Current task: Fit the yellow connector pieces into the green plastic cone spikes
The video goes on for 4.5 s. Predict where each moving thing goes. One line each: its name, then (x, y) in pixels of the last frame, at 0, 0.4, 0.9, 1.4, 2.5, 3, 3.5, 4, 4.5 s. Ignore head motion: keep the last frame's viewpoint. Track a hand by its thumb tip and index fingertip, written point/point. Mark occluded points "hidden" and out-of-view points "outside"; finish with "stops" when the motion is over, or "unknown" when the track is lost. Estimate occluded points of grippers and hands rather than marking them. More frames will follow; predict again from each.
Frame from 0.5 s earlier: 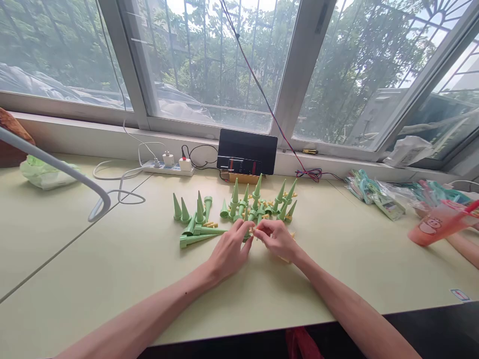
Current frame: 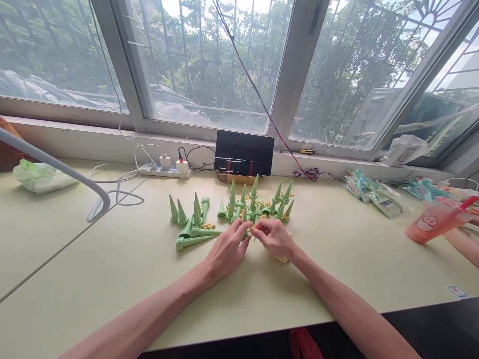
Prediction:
left hand: (248, 236)/(254, 228) (248, 235)/(253, 229) (247, 235)/(253, 227) (252, 245)/(257, 233) (247, 239)/(253, 229) (243, 239)/(251, 231) (246, 231)/(249, 226) (251, 230)/(252, 219) (254, 250)/(257, 250)
right hand: (252, 231)/(257, 238) (252, 230)/(256, 237) (254, 226)/(259, 242) (279, 216)/(272, 237) (272, 220)/(268, 239) (260, 238)/(265, 248) (288, 216)/(286, 234) (282, 212)/(283, 222) (276, 222)/(287, 233)

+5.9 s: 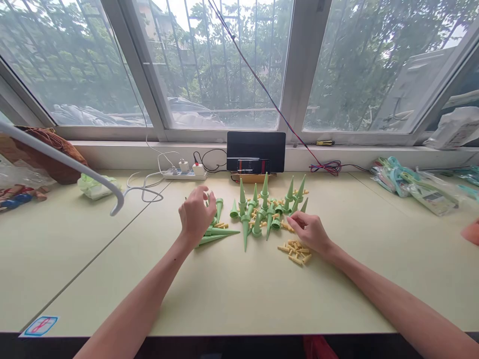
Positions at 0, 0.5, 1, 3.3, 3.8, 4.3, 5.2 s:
left hand: (212, 195)/(210, 193) (221, 202)/(220, 202) (221, 198)/(217, 212) unknown

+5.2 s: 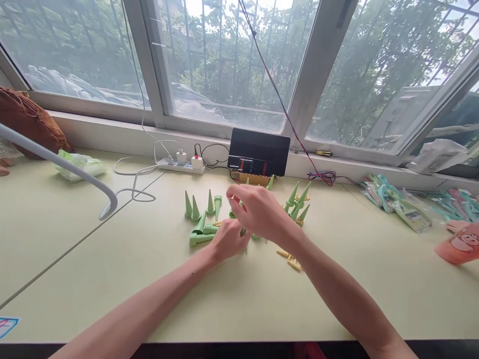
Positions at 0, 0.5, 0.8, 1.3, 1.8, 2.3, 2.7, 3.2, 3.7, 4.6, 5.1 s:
yellow connector piece: hidden hidden hidden hidden hidden hidden (242, 191) (267, 216) (253, 232) (256, 231) (257, 227)
left hand: (247, 227)/(246, 233) (210, 197)/(215, 192) (216, 201)/(221, 197) (217, 201)/(222, 198) (218, 202)/(224, 200) (216, 200)/(222, 198) (230, 200)/(238, 200) (259, 152)/(268, 158) (240, 199)/(246, 202) (247, 220)/(245, 225) (252, 220)/(232, 233)
right hand: (237, 200)/(233, 206) (235, 213)/(227, 218) (231, 225)/(222, 228) (227, 225)/(217, 223) (230, 226)/(217, 222) (233, 222)/(222, 220) (254, 203)/(245, 203) (274, 222)/(269, 221) (259, 236)/(255, 239) (260, 234)/(259, 235) (263, 233)/(262, 234)

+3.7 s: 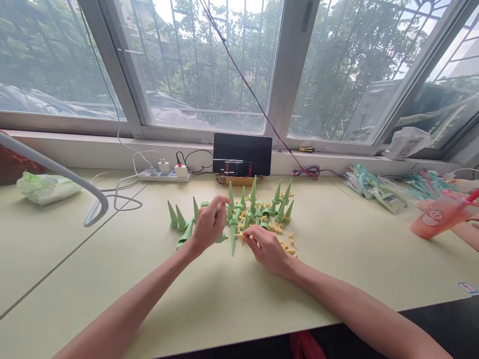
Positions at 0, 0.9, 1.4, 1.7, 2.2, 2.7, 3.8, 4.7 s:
green plastic cone spike: hidden (224, 245) (224, 245) (224, 245) (224, 245) (224, 245) (228, 246) (234, 245)
left hand: (224, 204)/(230, 207) (232, 224)/(232, 229) (238, 223)/(219, 239) (240, 221)/(217, 237) (237, 226)/(221, 236) (239, 223)/(219, 234) (240, 221)/(219, 234) (238, 221)/(233, 237)

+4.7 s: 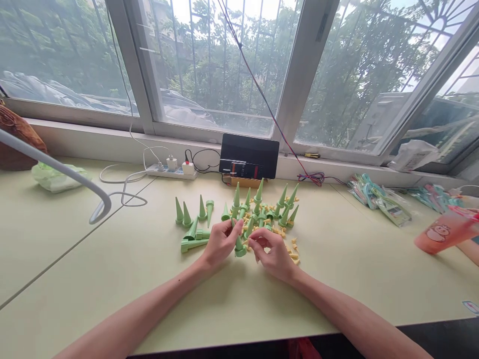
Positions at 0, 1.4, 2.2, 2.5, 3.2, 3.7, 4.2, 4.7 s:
green plastic cone spike: (239, 245) (239, 245) (247, 229) (247, 228) (248, 230) (247, 231) (249, 230) (248, 235)
yellow connector piece: (248, 241) (248, 242) (256, 230) (255, 230) (255, 233) (254, 235) (254, 235) (259, 239)
left hand: (243, 221)/(237, 237) (244, 222)/(237, 237) (251, 232)/(247, 238) (249, 231)/(251, 233) (249, 233)/(253, 233) (249, 233)/(241, 242) (251, 235)/(249, 240) (255, 240)/(256, 235)
right hand: (250, 241)/(250, 244) (251, 241)/(251, 244) (260, 229)/(263, 232) (259, 228)/(262, 231) (256, 234)/(259, 238) (254, 237)/(254, 240) stops

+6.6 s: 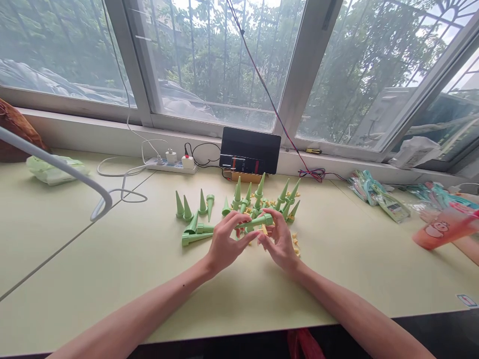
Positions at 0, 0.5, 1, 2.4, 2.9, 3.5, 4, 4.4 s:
left hand: (258, 231)/(252, 223) (256, 236)/(258, 229) (256, 241)/(256, 240) (257, 242)/(258, 241) (257, 242)/(257, 244) (257, 241)/(257, 245) (256, 241)/(260, 243) (257, 240)/(261, 243)
right hand: (258, 234)/(262, 212) (255, 237)/(258, 212) (254, 242)/(254, 217) (253, 243)/(254, 224) stops

